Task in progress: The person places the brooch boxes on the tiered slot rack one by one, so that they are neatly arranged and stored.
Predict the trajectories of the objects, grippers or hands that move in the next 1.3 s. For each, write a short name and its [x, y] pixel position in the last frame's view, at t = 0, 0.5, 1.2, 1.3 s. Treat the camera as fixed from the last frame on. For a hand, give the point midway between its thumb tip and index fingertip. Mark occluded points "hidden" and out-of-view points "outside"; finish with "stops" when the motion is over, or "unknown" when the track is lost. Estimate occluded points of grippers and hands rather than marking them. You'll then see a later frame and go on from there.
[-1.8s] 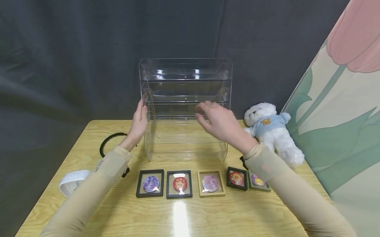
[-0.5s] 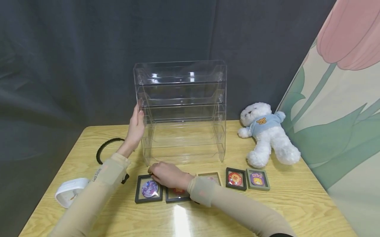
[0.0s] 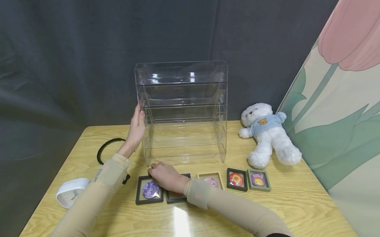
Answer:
black box with purple brooch: [150, 189] [151, 189] [159, 148] [162, 136]
right hand: [157, 177] [156, 175] [162, 137] [165, 125]

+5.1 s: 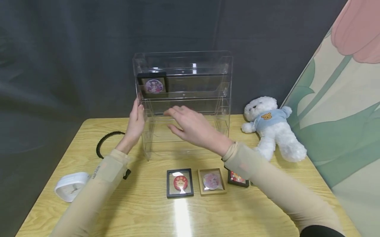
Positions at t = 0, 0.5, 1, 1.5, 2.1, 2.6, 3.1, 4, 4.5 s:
large black box with red brooch: [180, 183] [180, 183] [180, 183] [180, 184] [180, 183] [178, 180] [178, 167] [180, 129] [184, 110]
right hand: [170, 120] [174, 160] [178, 171] [179, 174] [180, 171] [179, 167] [178, 154] [180, 116] [183, 98]

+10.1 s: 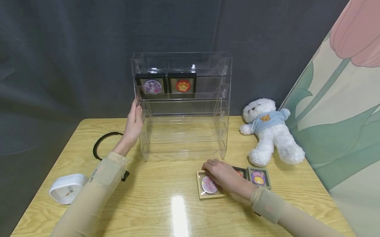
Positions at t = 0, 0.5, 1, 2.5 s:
yellow box with pink brooch: [210, 184] [208, 176] [210, 167] [218, 96]
right hand: [209, 172] [209, 165] [211, 155] [224, 85]

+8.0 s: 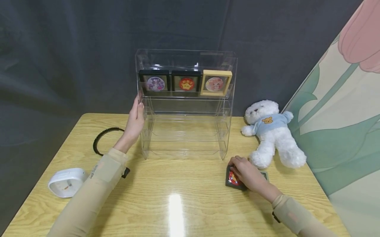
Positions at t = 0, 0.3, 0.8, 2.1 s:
small black box with red brooch: [236, 178] [235, 176] [232, 169] [193, 105]
right hand: [234, 168] [233, 167] [231, 158] [192, 95]

